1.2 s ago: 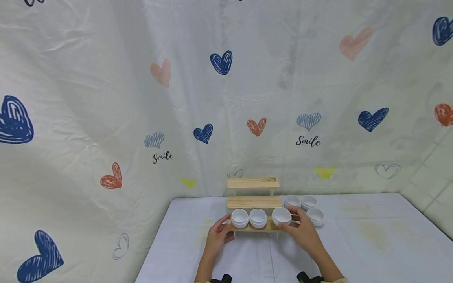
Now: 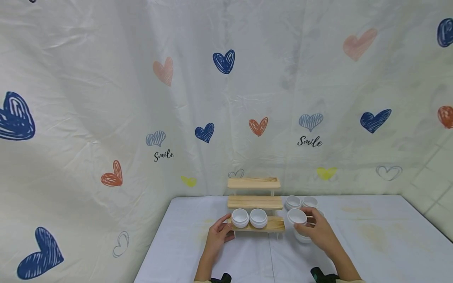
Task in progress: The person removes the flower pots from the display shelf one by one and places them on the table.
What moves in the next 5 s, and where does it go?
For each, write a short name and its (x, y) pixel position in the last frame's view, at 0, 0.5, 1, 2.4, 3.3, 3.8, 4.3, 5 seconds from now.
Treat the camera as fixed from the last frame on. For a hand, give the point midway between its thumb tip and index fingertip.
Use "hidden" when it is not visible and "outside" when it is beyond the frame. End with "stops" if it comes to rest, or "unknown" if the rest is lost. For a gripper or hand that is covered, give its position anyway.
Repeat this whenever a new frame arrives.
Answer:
small white flower pot: (297, 218) (303, 219) (307, 220) (321, 225) (323, 231) stops
right hand: (303, 218) (309, 218) (315, 218) (328, 225) (330, 230) (332, 233) stops

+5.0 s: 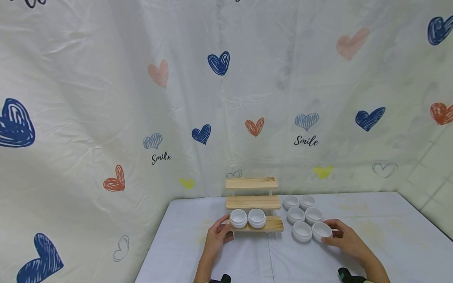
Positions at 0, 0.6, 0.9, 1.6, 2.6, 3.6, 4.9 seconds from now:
right hand: (329, 231) (329, 231) (329, 230) (327, 215) (290, 219) (272, 225) (262, 219)

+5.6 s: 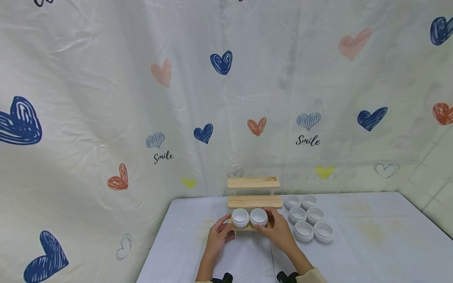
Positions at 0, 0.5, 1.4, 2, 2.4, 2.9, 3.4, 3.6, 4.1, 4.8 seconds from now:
small white flower pot: (258, 218) (259, 218) (262, 218) (262, 219) (265, 221) (275, 224) (286, 229) (289, 232) (297, 234) (303, 241)
right hand: (264, 218) (265, 219) (266, 219) (267, 219) (269, 221) (280, 226) (291, 230) (295, 232) (301, 236) (308, 242)

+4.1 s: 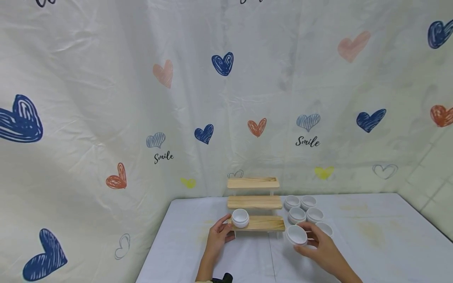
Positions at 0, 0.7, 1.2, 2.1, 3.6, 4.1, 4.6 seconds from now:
small white flower pot: (297, 235) (303, 241) (306, 243) (310, 250) stops
right hand: (301, 236) (308, 242) (311, 245) (315, 251) stops

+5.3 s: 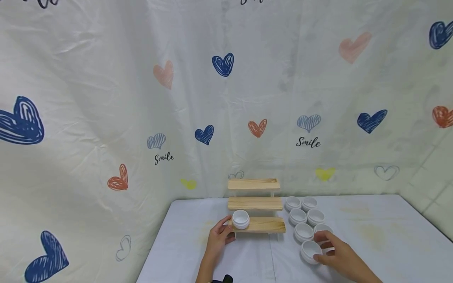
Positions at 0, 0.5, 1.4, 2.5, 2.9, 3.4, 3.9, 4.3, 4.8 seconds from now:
right hand: (320, 248) (298, 232) (258, 220) (249, 219) (247, 219) (247, 220) (249, 220) stops

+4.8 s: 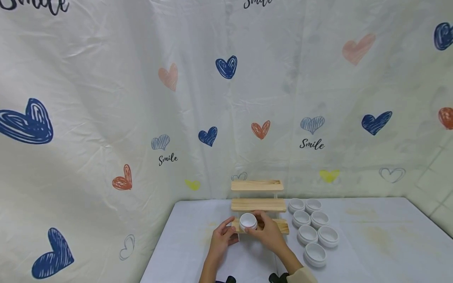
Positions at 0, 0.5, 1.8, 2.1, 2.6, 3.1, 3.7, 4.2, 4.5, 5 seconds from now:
small white flower pot: (248, 222) (251, 224) (266, 233) (272, 234) (289, 237) (306, 236) (324, 240) (332, 245) (334, 247) (338, 250)
right hand: (254, 223) (256, 224) (271, 233) (277, 234) (294, 237) (311, 236) (329, 240) (338, 246) (340, 247) (345, 249)

